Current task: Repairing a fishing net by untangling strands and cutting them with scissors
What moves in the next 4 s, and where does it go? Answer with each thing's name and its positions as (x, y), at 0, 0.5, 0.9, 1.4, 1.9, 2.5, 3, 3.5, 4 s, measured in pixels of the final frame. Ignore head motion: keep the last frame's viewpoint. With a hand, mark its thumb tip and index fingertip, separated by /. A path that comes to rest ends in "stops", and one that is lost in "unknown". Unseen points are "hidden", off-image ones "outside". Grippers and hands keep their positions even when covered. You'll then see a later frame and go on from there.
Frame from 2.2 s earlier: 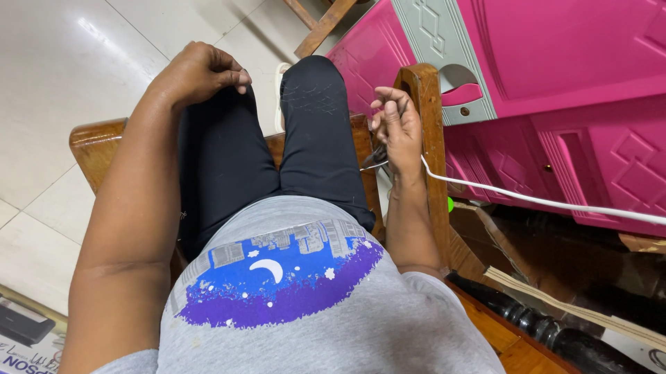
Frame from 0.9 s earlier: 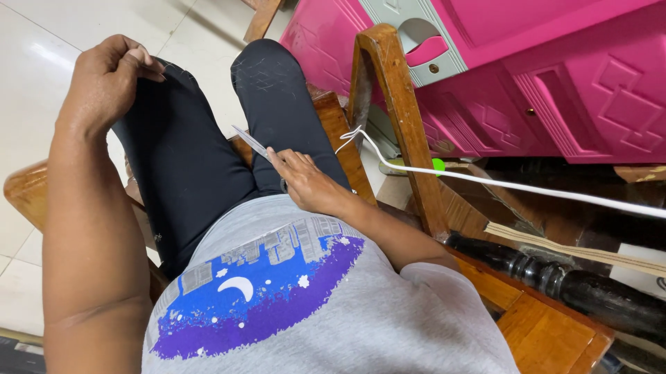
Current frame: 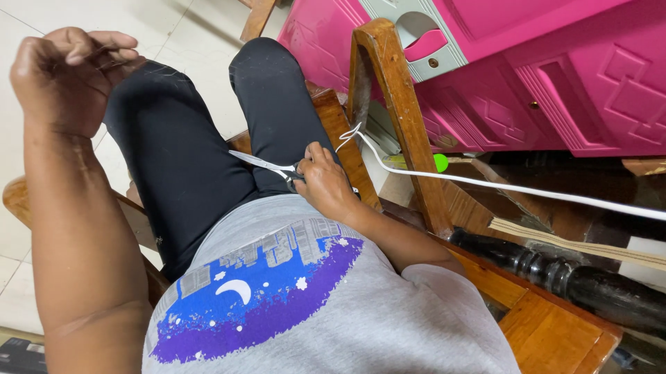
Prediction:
black-handled metal scissors: (273, 167) (274, 166) (277, 166) (275, 163) (259, 169) (261, 165) (263, 162) stops
thin clear fishing net strands: (146, 66) (129, 70) (128, 80) (120, 85) (111, 75) (112, 73) (101, 73) (118, 78) (122, 79)
left hand: (64, 51)/(75, 69) (24, 42)/(46, 68) (31, 46)/(44, 66) (27, 50)/(42, 61) (15, 47)/(28, 58) (7, 43)/(20, 53) (13, 46)/(28, 56) (36, 55)/(46, 68) (48, 57)/(63, 73)
right hand: (296, 183)/(303, 175) (299, 180)/(304, 173) (301, 182)/(311, 177) (300, 182)/(306, 174) (289, 190)/(293, 183) (282, 188)/(285, 182) stops

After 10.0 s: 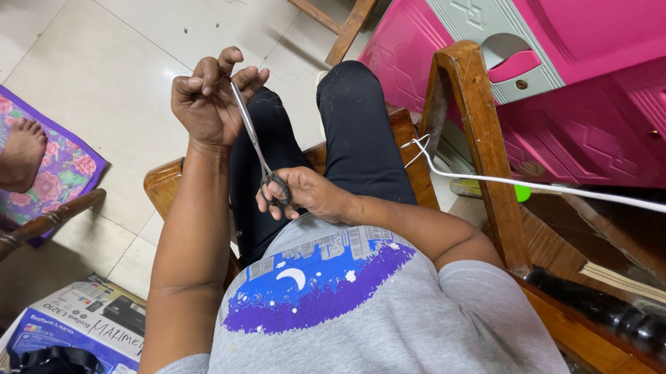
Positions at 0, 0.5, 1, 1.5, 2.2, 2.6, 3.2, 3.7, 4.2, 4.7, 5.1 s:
black-handled metal scissors: (257, 149) (258, 148) (259, 148) (259, 147) (267, 145) (267, 140) (268, 137) (269, 140) (267, 141) (262, 150) (263, 151)

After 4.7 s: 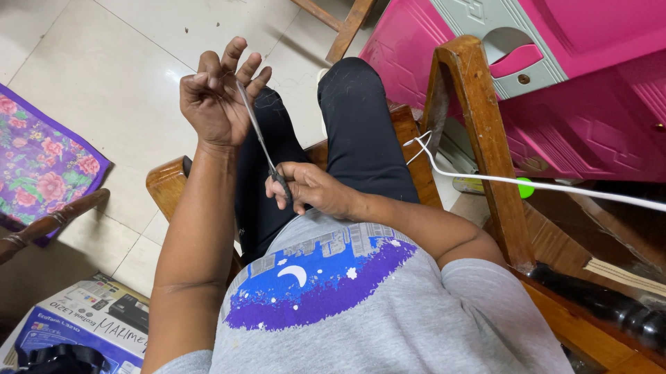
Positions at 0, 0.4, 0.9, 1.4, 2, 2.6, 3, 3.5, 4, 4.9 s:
black-handled metal scissors: (263, 146) (264, 147) (264, 144) (265, 142) (269, 162) (288, 150) (290, 144) (297, 147) (301, 137) (296, 142)
thin clear fishing net strands: (248, 87) (248, 87) (254, 89) (254, 90) (229, 93) (211, 84) (206, 85) (199, 83) stops
left hand: (209, 77)/(215, 88) (210, 79)/(217, 89) (217, 83)/(225, 92) (217, 82)/(224, 93) (199, 70)/(207, 82) (182, 57)/(191, 68) (176, 58)/(186, 67) (167, 57)/(176, 68) stops
right hand: (274, 188)/(271, 196) (275, 184)/(275, 200) (275, 179)/(276, 196) (275, 176)/(280, 194) (292, 202)/(299, 203) (313, 184)/(324, 167) (318, 177)/(327, 163) (328, 177)/(339, 165) (327, 166)/(339, 158) (326, 169)/(334, 159)

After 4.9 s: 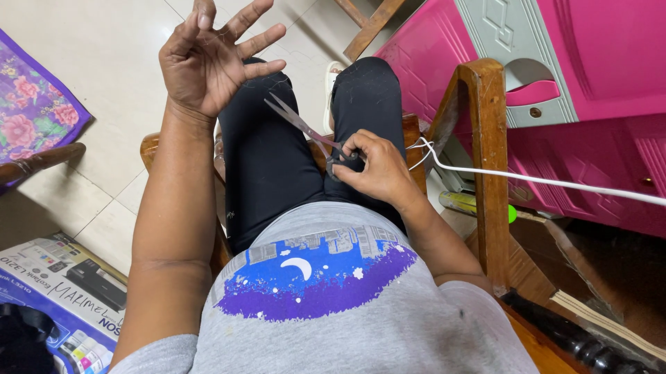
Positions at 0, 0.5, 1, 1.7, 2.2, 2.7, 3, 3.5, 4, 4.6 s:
black-handled metal scissors: (312, 135) (313, 134) (296, 159) (293, 145) (294, 142) (293, 142) (293, 142) (293, 143) (292, 143) (284, 154)
thin clear fishing net strands: (225, 54) (230, 56) (237, 54) (246, 56) (253, 59) (256, 61) (256, 61) (254, 62) (253, 61) (252, 68)
left hand: (198, 18)/(207, 32) (205, 22)/(212, 37) (208, 26)/(215, 40) (215, 32)/(219, 45) (224, 40)/(228, 54) (228, 43)/(232, 57) (229, 44)/(232, 59) (224, 45)/(231, 58) (216, 41)/(226, 57) (212, 41)/(220, 57)
right hand: (338, 168)/(348, 160) (336, 172)/(343, 169) (317, 197)/(314, 207) (304, 180)/(302, 195) (303, 178)/(299, 195) (301, 177)/(300, 195) (300, 177)/(301, 195) (301, 177)/(302, 195) (303, 179)/(307, 195) (295, 196)/(297, 212)

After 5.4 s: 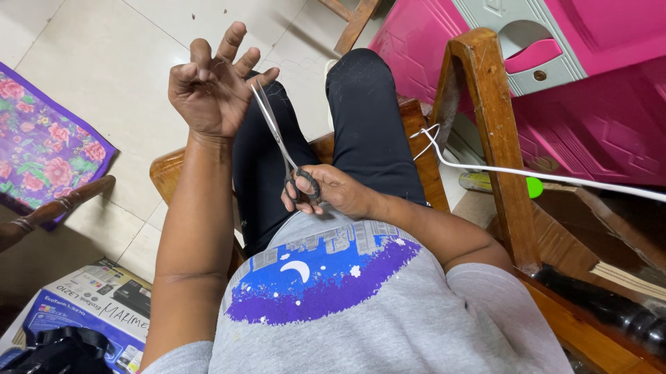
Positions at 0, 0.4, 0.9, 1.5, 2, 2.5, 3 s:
black-handled metal scissors: (282, 148) (283, 143) (282, 141) (275, 154) (300, 152) (303, 140) (303, 138)
left hand: (194, 67)/(204, 80) (204, 73)/(213, 83) (204, 73)/(214, 85) (189, 67)/(200, 80) (180, 62)/(191, 75) stops
right hand: (299, 179)/(295, 198) (297, 174)/(294, 193) (295, 174)/(296, 193) (291, 191)/(298, 210) (317, 190)/(332, 181) (321, 174)/(335, 168) (319, 169)/(333, 167)

